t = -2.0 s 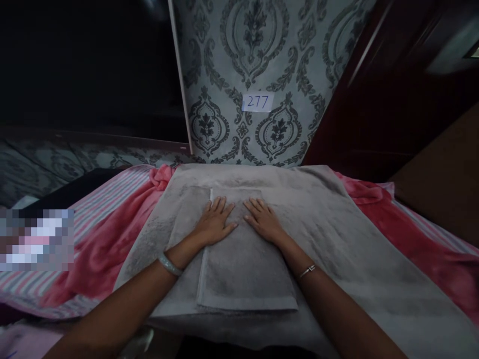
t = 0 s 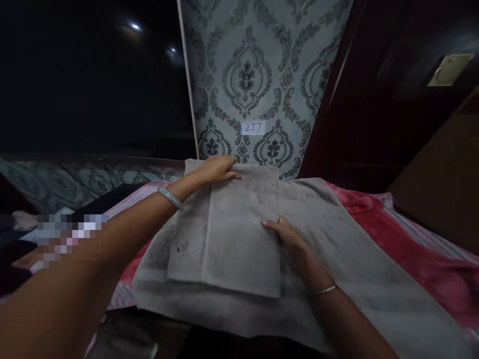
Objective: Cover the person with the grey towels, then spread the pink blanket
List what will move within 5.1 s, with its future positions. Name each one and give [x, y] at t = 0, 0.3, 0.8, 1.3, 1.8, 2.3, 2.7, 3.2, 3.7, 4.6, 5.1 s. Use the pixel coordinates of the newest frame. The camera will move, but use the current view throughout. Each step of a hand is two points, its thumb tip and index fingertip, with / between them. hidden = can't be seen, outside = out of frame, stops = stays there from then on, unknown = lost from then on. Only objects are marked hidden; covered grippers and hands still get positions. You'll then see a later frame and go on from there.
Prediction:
small folded grey towel: [227, 227] [276, 169] [243, 253] [247, 253] [249, 253] [247, 243] [242, 255] stops
left hand: [239, 178]/[233, 170] [255, 143]/[255, 134] [200, 247]/[206, 249] [200, 244]/[194, 235] [205, 241]/[198, 235] unknown
right hand: [264, 222]/[259, 216] [311, 189]/[308, 185] [273, 295]/[252, 272] [301, 233]/[297, 227] [284, 222]/[283, 224] [288, 216]/[286, 216] [290, 248]/[285, 240] [246, 215]/[249, 204] [252, 225]/[259, 214] [238, 256]/[241, 236] [280, 273]/[282, 252]

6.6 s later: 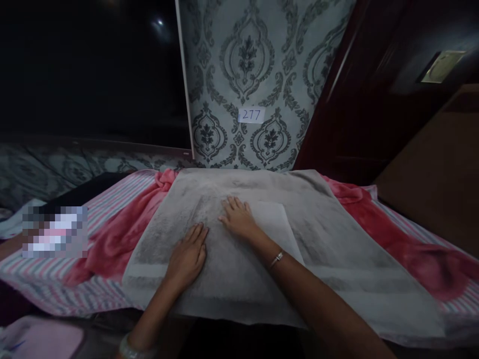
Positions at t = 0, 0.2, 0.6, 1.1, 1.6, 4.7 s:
left hand: [201, 245]/[207, 229] [201, 244]/[207, 229] [221, 212]/[224, 202] [223, 210]/[222, 200] [226, 214]/[226, 203] [201, 212]/[200, 211]
right hand: [220, 219]/[222, 203] [222, 216]/[226, 204] [226, 214]/[226, 205] [244, 213]/[249, 202] [275, 228]/[276, 216] [286, 224]/[285, 215]

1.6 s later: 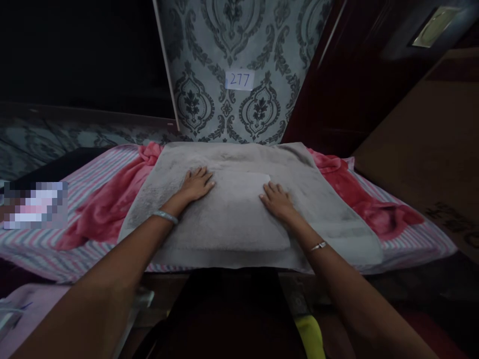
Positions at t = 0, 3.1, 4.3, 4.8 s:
left hand: [214, 184]/[213, 175] [188, 184]/[188, 184] [215, 183]/[212, 174] [220, 221]/[221, 202]
right hand: [259, 195]/[261, 185] [270, 192]/[269, 185] [260, 197]/[258, 186] [232, 223]/[233, 203]

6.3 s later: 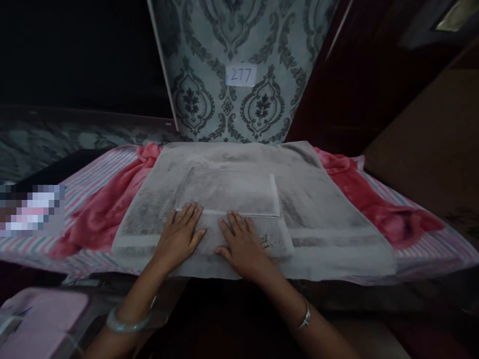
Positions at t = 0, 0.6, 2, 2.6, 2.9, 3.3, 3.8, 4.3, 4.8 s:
left hand: [203, 229]/[202, 209] [202, 225]/[202, 210] [197, 176]/[190, 169] [212, 183]/[210, 175] [197, 177]/[190, 169] [196, 175]/[189, 174] [193, 174]/[186, 170] [224, 192]/[226, 180] [197, 209]/[209, 199]
right hand: [216, 248]/[219, 222] [243, 213]/[248, 196] [264, 179]/[271, 173] [255, 182]/[260, 176] [264, 181]/[272, 175] [266, 179]/[272, 176] [269, 178]/[273, 179] [236, 191]/[236, 180] [266, 208]/[259, 197]

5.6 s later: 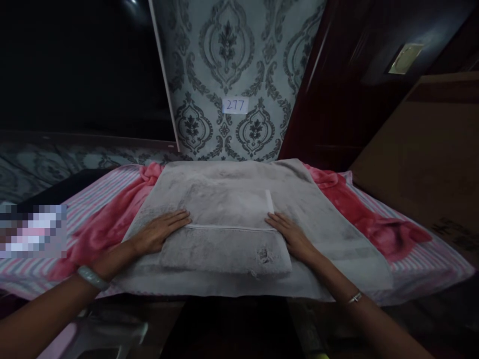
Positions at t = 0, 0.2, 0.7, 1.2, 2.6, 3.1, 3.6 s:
small folded grey towel: [228, 226] [227, 225] [232, 212] [230, 226] [241, 233] [238, 236] [237, 234]
left hand: [173, 240]/[192, 224] [177, 228]/[188, 219] [177, 162]/[176, 169] [190, 193]/[187, 195] [195, 213]/[189, 203] [192, 214]/[189, 211] [188, 214]/[186, 208]
right hand: [276, 237]/[264, 221] [273, 228]/[265, 219] [291, 177]/[280, 186] [271, 203]/[268, 207] [273, 211]/[274, 207] unknown

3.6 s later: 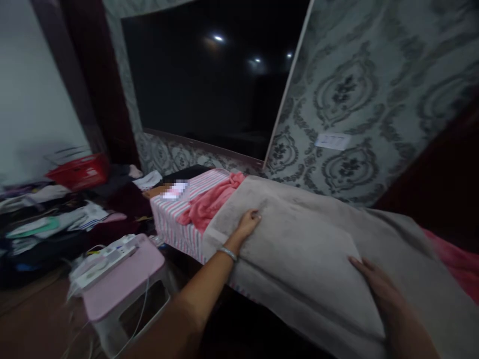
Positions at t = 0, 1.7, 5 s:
small folded grey towel: [299, 259] [331, 245] hidden
left hand: [259, 217]/[258, 211] [290, 208]/[280, 191] unknown
right hand: [349, 255]/[349, 253] [403, 219]/[398, 206] unknown

